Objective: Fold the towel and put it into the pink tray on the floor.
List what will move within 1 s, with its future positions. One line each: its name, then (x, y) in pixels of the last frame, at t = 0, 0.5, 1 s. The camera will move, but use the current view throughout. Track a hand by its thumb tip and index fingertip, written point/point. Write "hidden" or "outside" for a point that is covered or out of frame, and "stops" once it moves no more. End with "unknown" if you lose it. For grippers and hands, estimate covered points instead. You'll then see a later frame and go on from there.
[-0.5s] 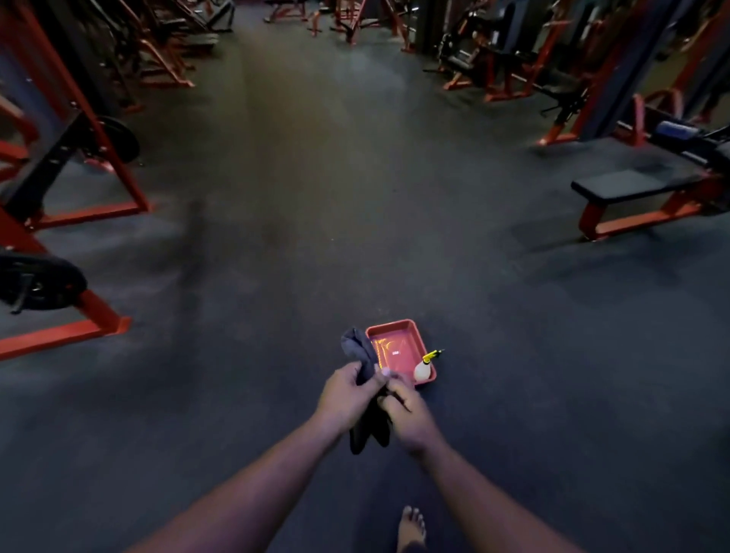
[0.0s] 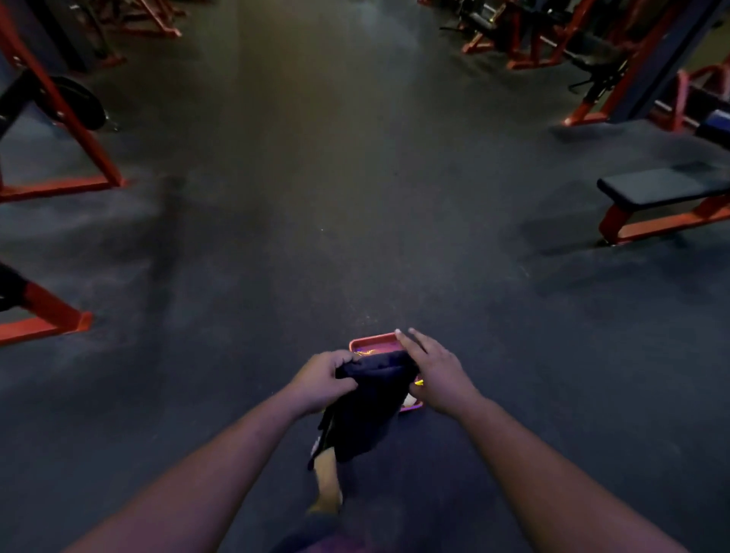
dark gray towel: (365, 399) (380, 330) (381, 337)
left hand: (351, 389)/(363, 378) (358, 333)/(360, 328) (366, 352)/(367, 341)
right hand: (410, 387)/(397, 336) (406, 330)/(399, 325) (406, 347)/(401, 343)

